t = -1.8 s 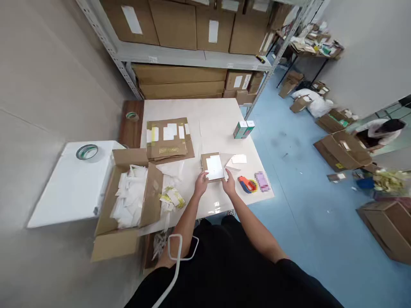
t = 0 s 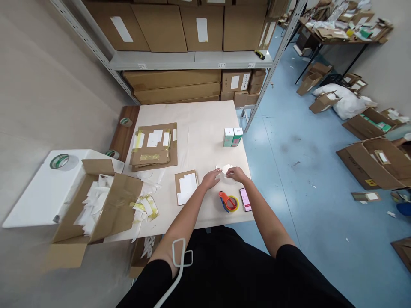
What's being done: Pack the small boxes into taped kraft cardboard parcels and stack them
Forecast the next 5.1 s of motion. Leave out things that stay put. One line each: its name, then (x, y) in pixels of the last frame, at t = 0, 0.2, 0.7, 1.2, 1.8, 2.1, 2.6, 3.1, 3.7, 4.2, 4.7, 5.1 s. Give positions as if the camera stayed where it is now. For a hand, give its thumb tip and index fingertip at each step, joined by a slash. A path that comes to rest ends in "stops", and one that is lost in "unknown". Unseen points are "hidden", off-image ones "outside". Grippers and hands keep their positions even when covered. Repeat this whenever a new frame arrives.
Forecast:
white shipping label: hidden hidden hidden (232, 169) (207, 175) (182, 169) (164, 174) (168, 186) (180, 184) (180, 186) (133, 213) (46, 287)
strip of white labels: (225, 169) (225, 169) (227, 171) (242, 172) (222, 172) stops
translucent label backing paper: hidden hidden hidden hidden hidden hidden hidden hidden hidden hidden (157, 205) (107, 249)
left hand: (218, 179)/(222, 171) (219, 177)/(220, 177) (222, 174)/(220, 173) (224, 171)/(223, 171) (203, 180)/(202, 179) (180, 177)/(181, 178) (162, 184)/(164, 182) (168, 188)/(167, 179) (177, 187)/(184, 183) (174, 188)/(177, 195) (118, 220)/(127, 223) (35, 302)/(58, 292)
right hand: (227, 177)/(226, 176) (227, 177)/(228, 175) (237, 171)/(241, 174) (248, 167)/(249, 169) (210, 168)/(210, 166) (194, 177)/(194, 175) (174, 188)/(177, 187) (169, 190)/(173, 189) (184, 187)/(186, 187) (188, 184)/(193, 184) (165, 202)/(171, 202) (101, 252)/(113, 243)

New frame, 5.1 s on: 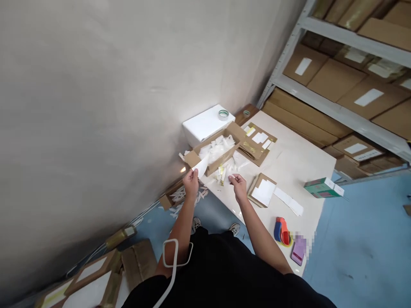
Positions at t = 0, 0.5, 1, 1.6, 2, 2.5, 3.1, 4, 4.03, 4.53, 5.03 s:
white shipping label: (201, 167) (146, 185) (143, 189) (221, 171) (268, 179) (272, 183) (260, 183) stops
translucent label backing paper: (229, 177) (173, 188) hidden hidden hidden hidden hidden hidden hidden hidden hidden
left hand: (197, 169)/(199, 174) (140, 191)/(147, 194) (143, 193)/(149, 195) (222, 180)/(223, 177) (266, 192)/(266, 179) (267, 185)/(262, 182) (254, 182)/(253, 181) (254, 182)/(253, 181) (254, 182)/(253, 181) (253, 182)/(252, 181) (261, 183)/(262, 176)
right hand: (230, 176)/(231, 177) (170, 185)/(177, 188) (173, 183)/(177, 184) (228, 176)/(223, 181) (271, 187)/(268, 191) (277, 188)/(274, 191) (264, 187)/(266, 186) (262, 188)/(264, 187) (262, 188)/(264, 187) (262, 188)/(263, 187) (261, 188)/(265, 189)

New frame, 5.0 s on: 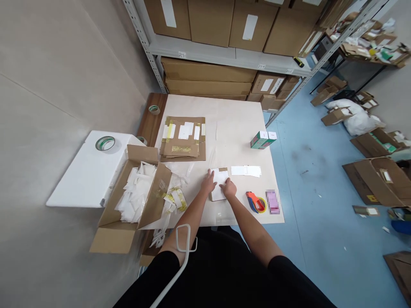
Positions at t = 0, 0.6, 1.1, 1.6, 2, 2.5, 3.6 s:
small taped kraft parcel: (218, 183) (216, 184) (208, 185) (208, 187) (207, 195) (171, 270) outside
left hand: (217, 181)/(215, 172) (213, 180)/(209, 171) (201, 184)/(200, 178) (210, 207)/(203, 188) (213, 209)/(204, 199) (189, 279)/(169, 279) outside
right hand: (221, 185)/(225, 183) (223, 193)/(226, 187) (205, 199)/(208, 189) (216, 205)/(212, 188) (220, 203)/(212, 193) (192, 262)/(176, 261) outside

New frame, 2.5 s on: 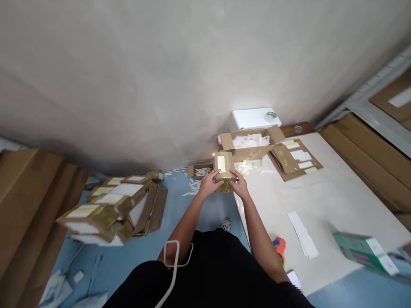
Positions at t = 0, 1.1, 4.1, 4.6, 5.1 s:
small taped kraft parcel: (223, 169) (62, 219) (88, 187) (81, 187) (81, 187)
left hand: (222, 182)/(220, 170) (68, 232)/(67, 225) (81, 188)/(80, 190) (61, 186)/(55, 185) (109, 179)/(108, 171)
right hand: (230, 182)/(229, 171) (80, 218)/(81, 207) (92, 180)/(83, 181) (74, 178)/(67, 173) (124, 174)/(122, 166)

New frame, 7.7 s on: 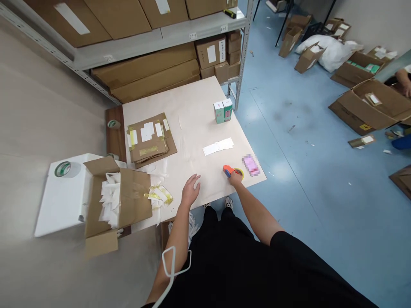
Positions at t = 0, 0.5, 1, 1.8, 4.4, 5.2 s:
orange and blue tape dispenser: (231, 173) (204, 166) (166, 179) (156, 186) (62, 211) (62, 211)
left hand: (199, 183)/(201, 177) (184, 176)/(186, 168) (145, 174)/(154, 168) (111, 173)/(124, 172) outside (184, 151)/(185, 141)
right hand: (227, 176)/(230, 174) (204, 174)/(203, 166) (168, 190)/(167, 175) (156, 192)/(159, 183) (82, 190)/(82, 180) (204, 156)/(207, 147)

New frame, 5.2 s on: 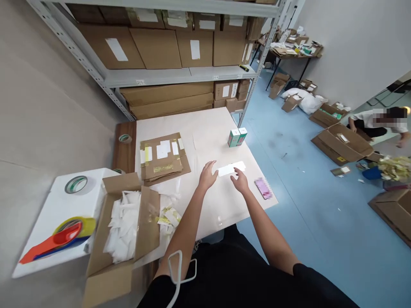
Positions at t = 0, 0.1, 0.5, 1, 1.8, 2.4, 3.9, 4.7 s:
small green and white box: (233, 138) (233, 138) (233, 138) (232, 138) (226, 145) (211, 184) (214, 196) (216, 196)
left hand: (216, 171)/(216, 161) (220, 166)/(219, 157) (235, 146)/(233, 138) (233, 144)/(233, 136) (226, 152)/(226, 143) (210, 194)/(209, 181) (215, 202)/(213, 189) (218, 202)/(214, 193)
right hand: (232, 177)/(233, 168) (233, 170)/(234, 161) (240, 153)/(241, 144) (241, 143)/(240, 134) unknown

